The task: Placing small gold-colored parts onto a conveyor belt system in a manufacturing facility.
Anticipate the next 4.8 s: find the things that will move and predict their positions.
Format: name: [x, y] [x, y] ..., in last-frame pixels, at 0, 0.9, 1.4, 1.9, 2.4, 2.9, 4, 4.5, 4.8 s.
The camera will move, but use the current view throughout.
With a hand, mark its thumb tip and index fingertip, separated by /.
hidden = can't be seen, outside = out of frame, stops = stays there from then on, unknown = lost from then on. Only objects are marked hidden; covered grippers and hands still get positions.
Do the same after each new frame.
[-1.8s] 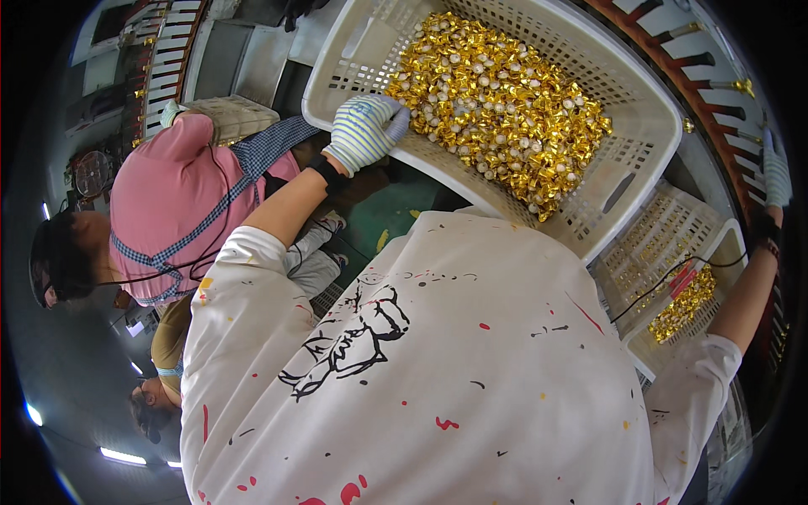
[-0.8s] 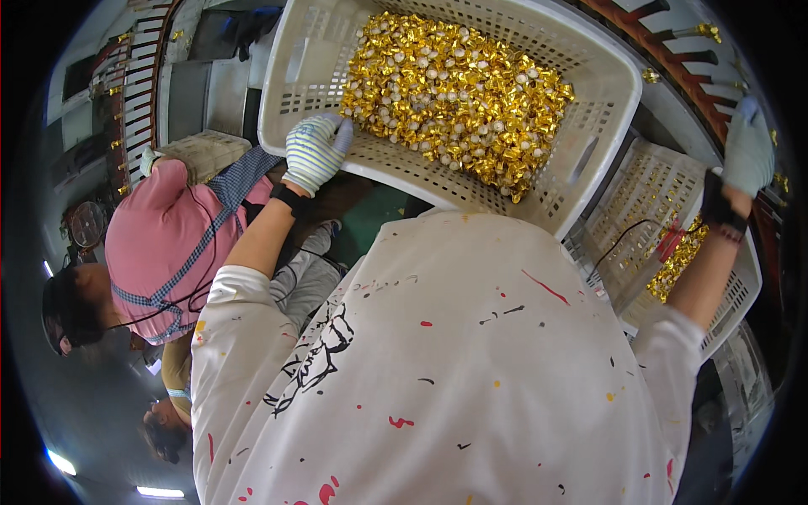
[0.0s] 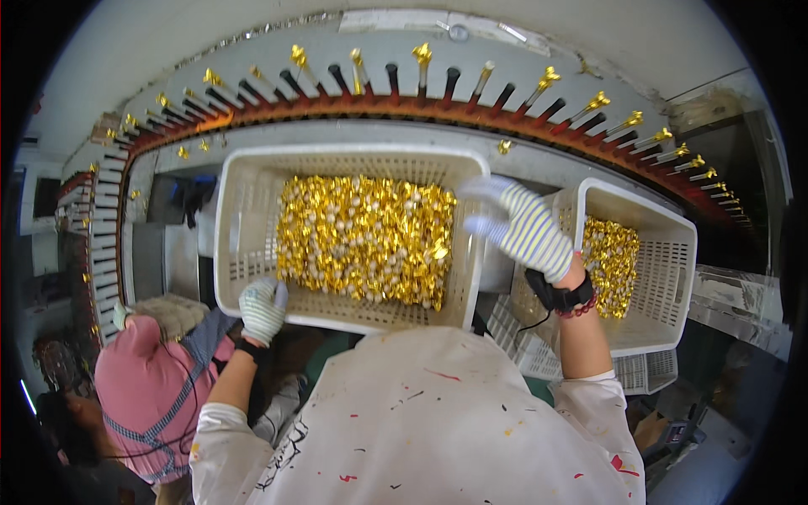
left hand: [282, 284]/[278, 291] [283, 280]/[279, 287] [283, 282]/[280, 288] [282, 278]/[281, 285] [277, 286]/[274, 292] [296, 281]/[291, 287] [309, 272]/[303, 277] [366, 292]/[363, 284] [383, 254]/[387, 242]
right hand: [476, 215]/[472, 186] [451, 189]/[454, 166] [560, 119]/[563, 121] [603, 99]/[608, 104] [521, 137]/[521, 120] [615, 114]/[622, 109] [444, 298]/[434, 291] [455, 305]/[451, 293] [446, 303]/[448, 293]

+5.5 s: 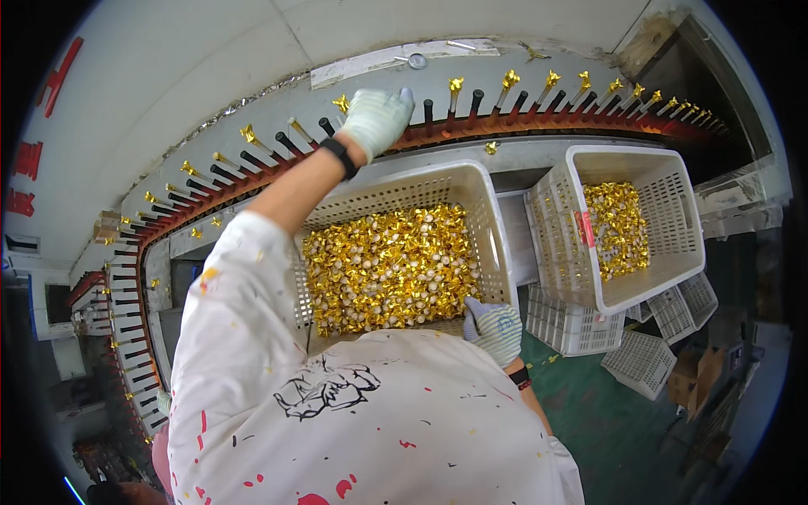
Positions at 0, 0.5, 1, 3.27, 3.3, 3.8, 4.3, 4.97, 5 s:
large white perforated plastic basket: [398, 259] [341, 257] [394, 237] [395, 261] [395, 259] [389, 262] stops
left hand: [403, 110]/[403, 102] [480, 74]/[483, 67] [462, 214]/[464, 209] [455, 197]/[442, 182] [461, 202]/[451, 185] [460, 112]/[454, 113] [475, 118]/[471, 109] [468, 206]/[454, 201] [461, 227]/[445, 220]
right hand: [469, 316]/[468, 302] [488, 306]/[487, 297] [511, 288]/[506, 278] [476, 312]/[477, 299] [476, 312]/[477, 300] [478, 308]/[477, 296] [477, 310]/[478, 298] [484, 307]/[484, 293] [484, 307]/[484, 292]

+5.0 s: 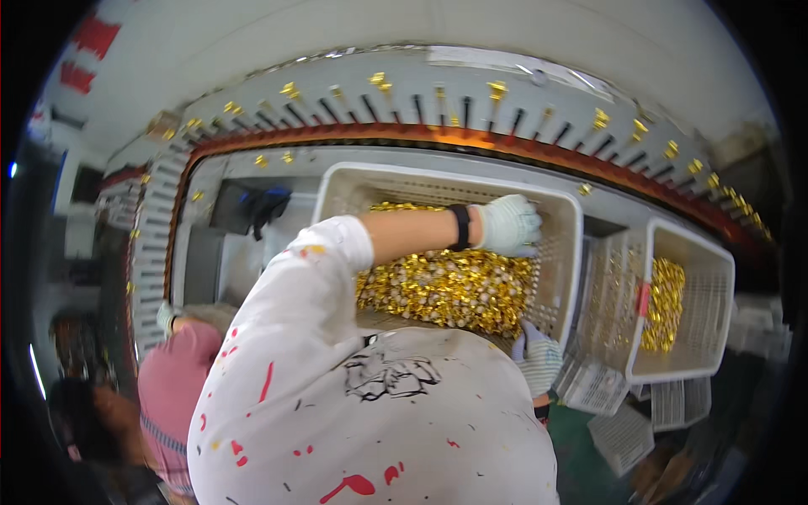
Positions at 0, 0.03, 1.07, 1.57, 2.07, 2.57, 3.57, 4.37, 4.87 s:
large white perforated plastic basket: [448, 263] [446, 261] [468, 259] [472, 263] [482, 263] [469, 262] [443, 264] [442, 256] [459, 251]
left hand: [540, 234]/[527, 223] [526, 251]/[512, 239] [607, 184]/[601, 170] [565, 198]/[561, 188] unknown
right hand: [523, 334]/[527, 320] [524, 333]/[527, 319] [509, 339]/[514, 324] [506, 338]/[510, 335] [513, 337]/[518, 320] [517, 335]/[522, 319] [524, 329]/[525, 316] [520, 327]/[519, 317] [525, 319]/[527, 309]

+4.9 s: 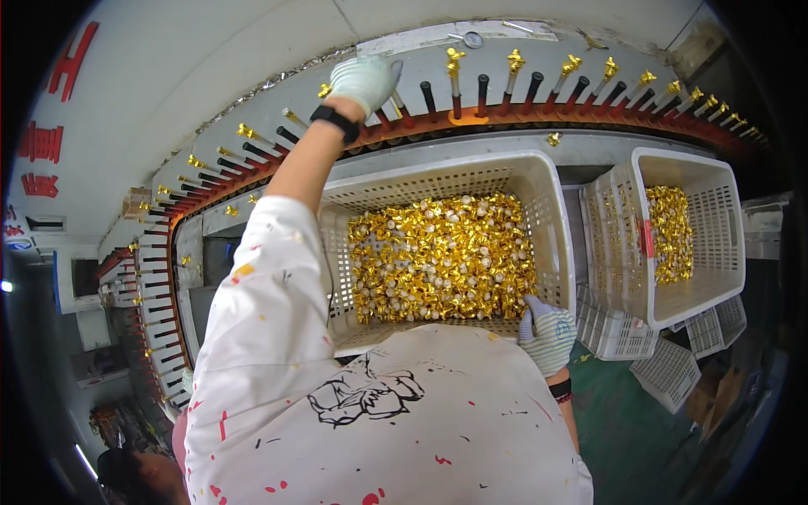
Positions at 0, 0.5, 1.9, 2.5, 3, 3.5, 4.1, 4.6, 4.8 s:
large white perforated plastic basket: [439, 252] [445, 253] [444, 247] [435, 237] [439, 242] [459, 230] [435, 238] [451, 238] [443, 239]
small gold-colored part: [252, 198] [252, 198] [252, 198] [252, 198] [252, 198] [252, 198] [252, 198] [260, 179] [258, 172]
left hand: [406, 67]/[387, 75] [476, 66]/[468, 51] [532, 70]/[526, 65] [513, 245]/[508, 238] [507, 194]/[501, 190] [511, 66]/[506, 62] [292, 157]/[284, 156] [272, 176]/[263, 174] [276, 168]/[265, 159]
right hand: [530, 312]/[530, 299] [527, 314]/[529, 300] [531, 308]/[531, 293] [548, 300]/[544, 285] [544, 302]/[542, 288] [553, 298]/[550, 285] [554, 301]/[550, 289] stops

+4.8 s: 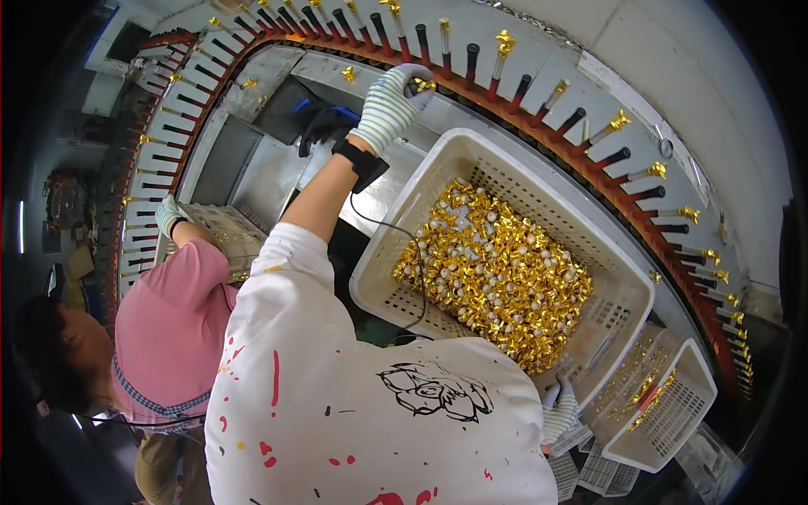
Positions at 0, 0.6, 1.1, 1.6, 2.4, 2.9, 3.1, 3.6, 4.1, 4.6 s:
large white perforated plastic basket: [502, 271] [508, 284] [517, 286] [528, 281] [536, 289] stops
left hand: [430, 94]/[426, 78] [596, 115]/[587, 105] [563, 269]/[561, 251] [597, 171]/[600, 163] [606, 205]/[608, 193] [661, 167]/[647, 150] [610, 216]/[616, 217] [603, 124]/[592, 109] [643, 141]/[635, 123] [624, 249]/[640, 237]

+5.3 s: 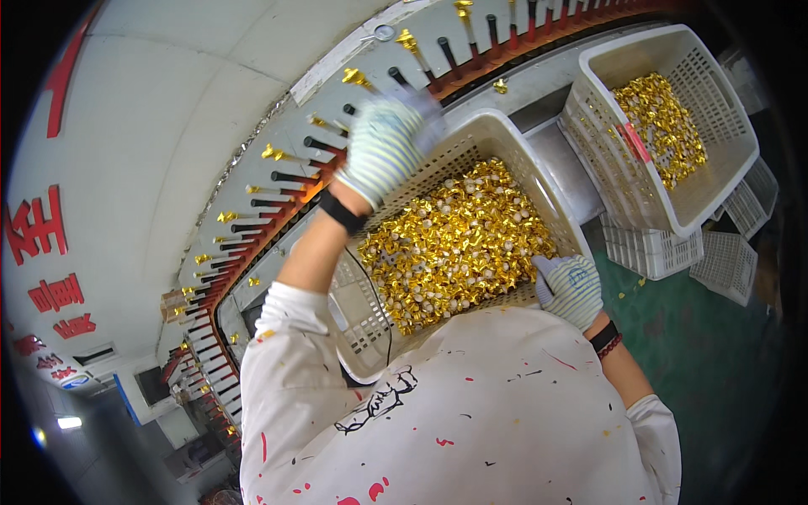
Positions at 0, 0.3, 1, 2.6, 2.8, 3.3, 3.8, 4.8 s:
large white perforated plastic basket: [452, 242] [451, 237] [453, 233] [471, 233] [466, 237] [444, 251] [448, 250] [448, 246]
left hand: [442, 127]/[435, 108] [388, 57]/[370, 64] [422, 44]/[408, 36] unknown
right hand: [543, 279]/[541, 260] [541, 271]/[537, 252] [541, 280]/[538, 261] [544, 272]/[538, 254] [546, 277]/[542, 256] [546, 264]/[539, 251] [535, 154]/[529, 124] [440, 45]/[446, 28]

